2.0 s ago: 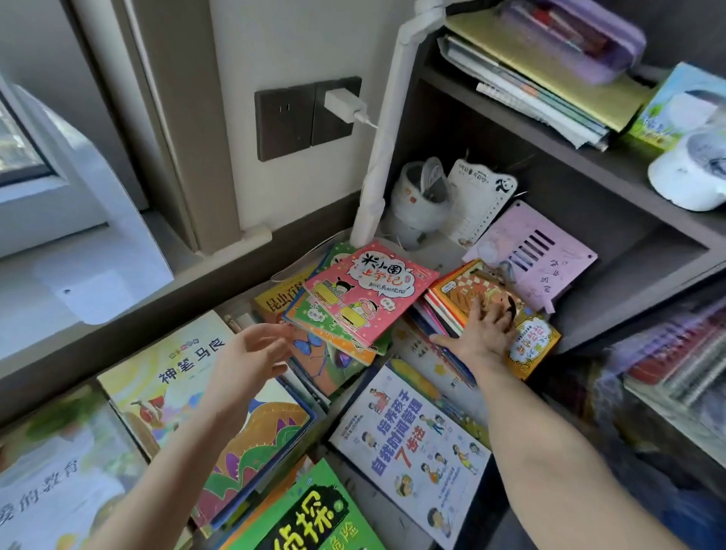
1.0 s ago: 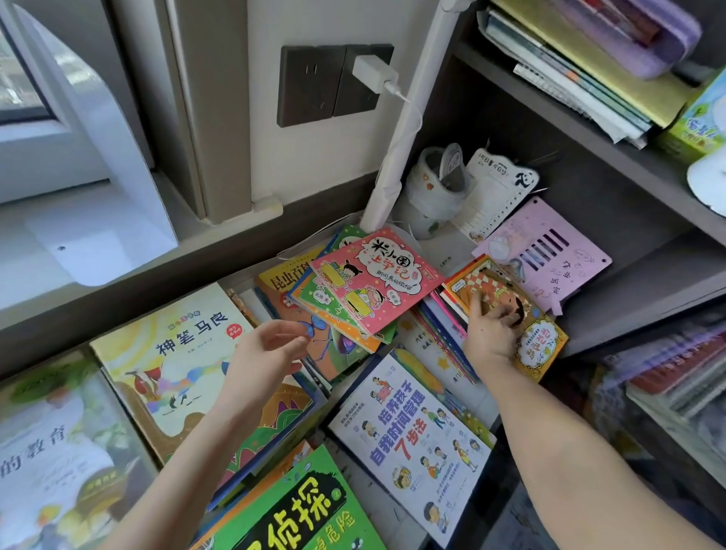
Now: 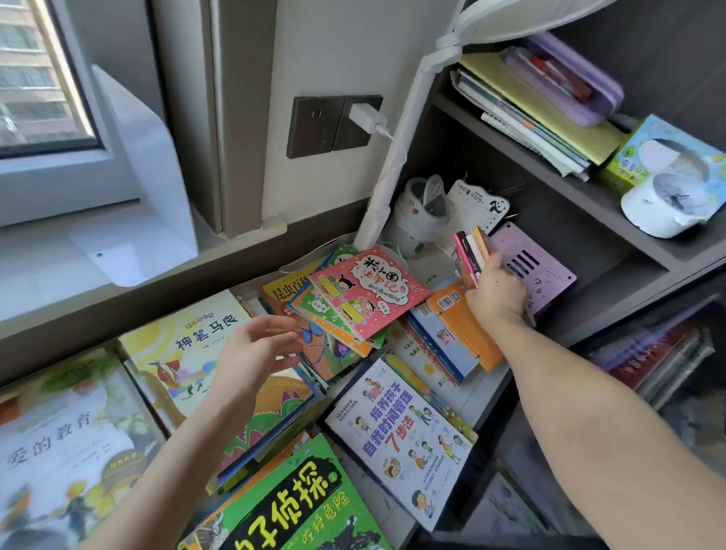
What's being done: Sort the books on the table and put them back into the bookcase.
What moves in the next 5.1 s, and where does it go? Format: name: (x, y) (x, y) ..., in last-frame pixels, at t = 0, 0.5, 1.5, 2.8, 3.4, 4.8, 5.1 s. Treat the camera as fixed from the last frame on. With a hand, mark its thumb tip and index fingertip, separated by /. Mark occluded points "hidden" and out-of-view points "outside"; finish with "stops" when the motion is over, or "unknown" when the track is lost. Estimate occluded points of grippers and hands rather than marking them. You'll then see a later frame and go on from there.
pink-edged cartoon detective books: (466, 259) (345, 336) outside hidden outside hidden hidden
dark brown cartoon detective book: (473, 254) (403, 383) hidden hidden hidden outside outside
orange cartoon detective book: (482, 249) (410, 449) hidden hidden hidden hidden hidden
left hand: (292, 337)/(301, 327) (178, 398)/(189, 411) outside unknown
right hand: (477, 289)/(494, 269) (391, 307)/(407, 310) outside outside outside outside outside

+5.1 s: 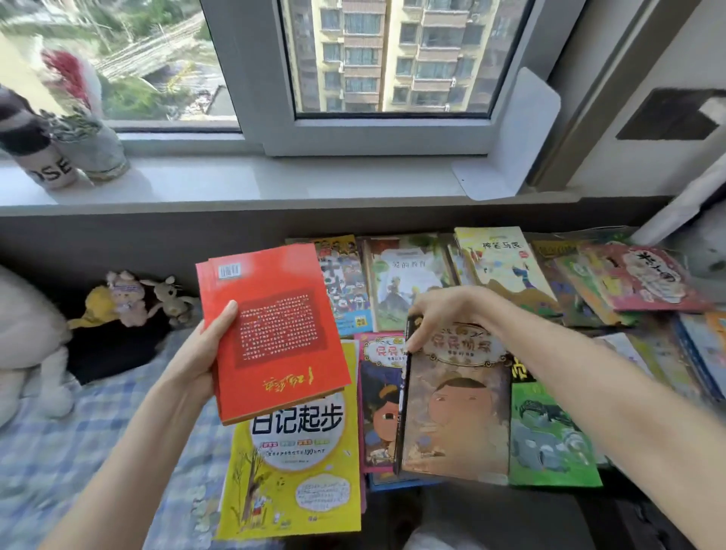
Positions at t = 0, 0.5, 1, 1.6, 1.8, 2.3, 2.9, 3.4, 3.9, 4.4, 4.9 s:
dark brown cartoon detective book: (456, 399) (415, 428) stops
red book with cartoon children cover: (278, 330) (314, 339) (451, 347) (462, 370) (472, 349) (518, 276) (526, 321) stops
red book with soldier silhouette: (204, 293) (246, 297) (362, 339) (382, 350) (403, 322) (409, 308) (422, 304) (486, 294) (453, 328) (506, 271) (504, 272)
orange cartoon detective book: hidden hidden (341, 407) (362, 392) (370, 386) (388, 386) (392, 387) (389, 342) (369, 342) (392, 296) (429, 346)
left hand: (239, 302)/(252, 303) (270, 305)/(294, 309) (375, 312)/(380, 309) (445, 336)/(443, 333) (448, 300)/(438, 293) (398, 274)/(401, 272) (391, 253)/(404, 268) (377, 283)/(390, 302) (422, 288)/(414, 287) (404, 259)/(407, 249) (444, 337)/(467, 334)
right hand: (403, 349)/(416, 338) (347, 323)/(351, 335) (484, 346)/(480, 345) (526, 348)/(510, 323) (502, 340)/(497, 348) (552, 277)/(548, 273) (455, 303)/(452, 309) (536, 301)/(545, 287) (486, 315)/(482, 316) (538, 265)/(537, 264) (483, 314)/(471, 330)

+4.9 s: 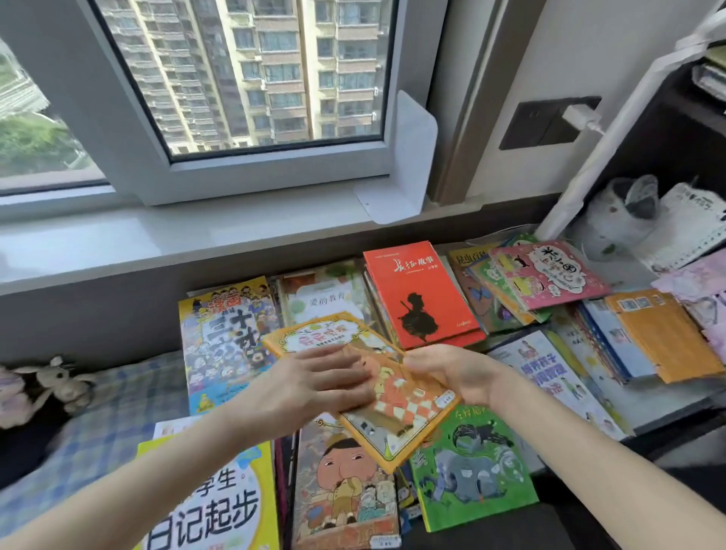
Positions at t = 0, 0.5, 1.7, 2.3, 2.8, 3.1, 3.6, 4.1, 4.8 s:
orange cartoon detective book: (361, 383) (365, 439) (346, 434) stops
bunch of thin orange booklets: (665, 335) (665, 335) (665, 335) (659, 325) (661, 322) (627, 277) (501, 311) (448, 380) (560, 368)
left hand: (350, 396)/(374, 386) (261, 392)/(299, 367) (427, 298)/(435, 289) (444, 289)/(440, 284) (445, 293)/(438, 290) (447, 288)/(446, 281) (434, 265)/(419, 226) (392, 365)/(398, 294) (449, 343)/(445, 305)
right hand: (392, 356)/(386, 372) (392, 454)/(385, 441) (611, 335)/(653, 335) (633, 327)/(658, 312) (653, 328)/(654, 317) (634, 311)/(645, 298) (523, 310)/(526, 291) (474, 372)/(480, 342) (565, 369)/(583, 370)

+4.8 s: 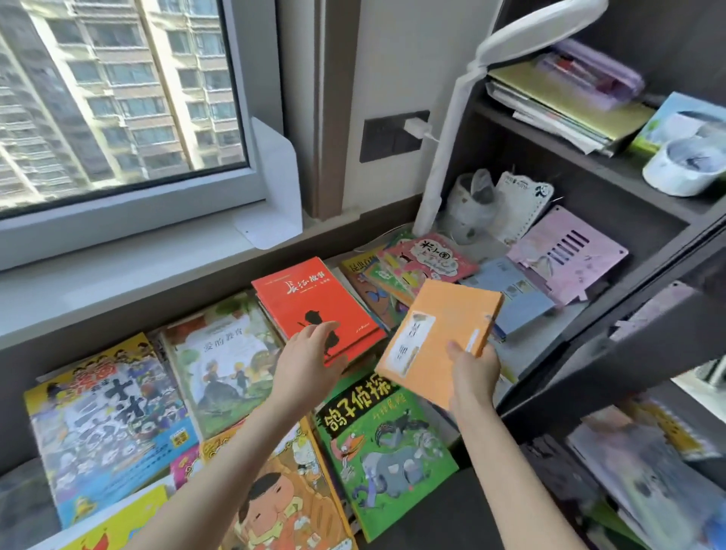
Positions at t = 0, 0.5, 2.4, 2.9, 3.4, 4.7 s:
bunch of thin orange booklets: (440, 342) (435, 268) (428, 265) (428, 265) (428, 265) (509, 305)
stack of light blue booklets: (510, 294) (510, 294) hidden (521, 290) (520, 304) (538, 294)
left hand: (346, 348)/(337, 314) (356, 296)/(353, 279) (360, 294)/(362, 284) (354, 294)/(355, 286) (346, 300)/(348, 292) (362, 289)/(363, 282)
right hand: (448, 342)/(463, 338) (441, 279)/(440, 287) unknown

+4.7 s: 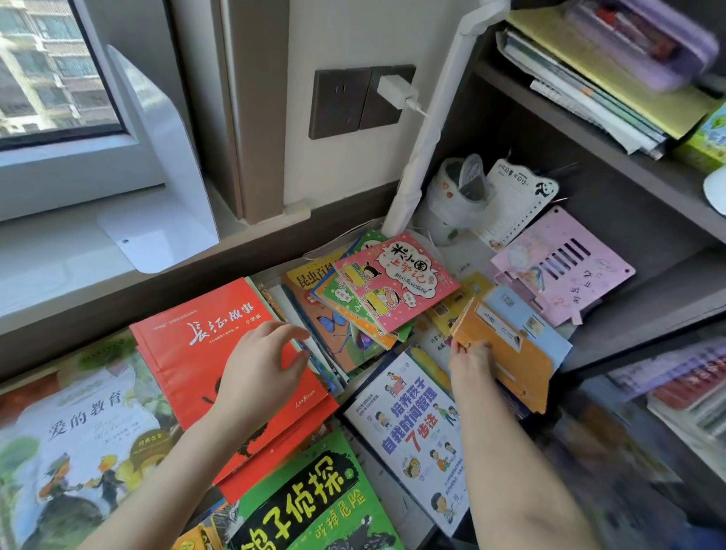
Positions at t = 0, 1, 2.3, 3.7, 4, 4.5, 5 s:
bunch of thin orange booklets: (505, 352) (486, 365) stops
left hand: (306, 343)/(308, 328) (175, 375)/(180, 355) outside outside outside outside outside
right hand: (483, 341)/(473, 349) (413, 324)/(409, 321) outside outside outside outside outside

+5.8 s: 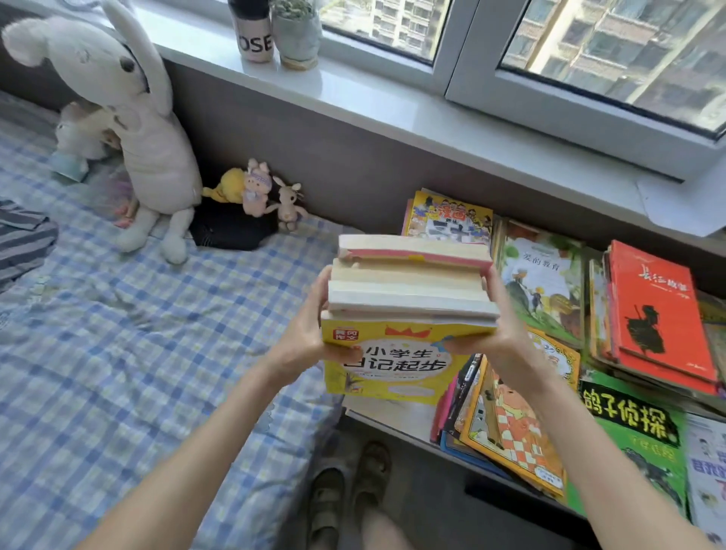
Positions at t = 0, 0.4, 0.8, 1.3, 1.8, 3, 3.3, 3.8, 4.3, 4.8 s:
book stack with yellow diary book cover: (403, 335) (410, 342) (408, 331) (549, 383) hidden hidden hidden hidden hidden hidden
left hand: (361, 360)/(356, 293) (371, 372)/(342, 293) (379, 349)/(360, 274) (445, 387)/(466, 254) unknown
right hand: (444, 352)/(456, 263) (437, 378)/(445, 315) (439, 355)/(436, 304) (654, 500)/(666, 322) unknown

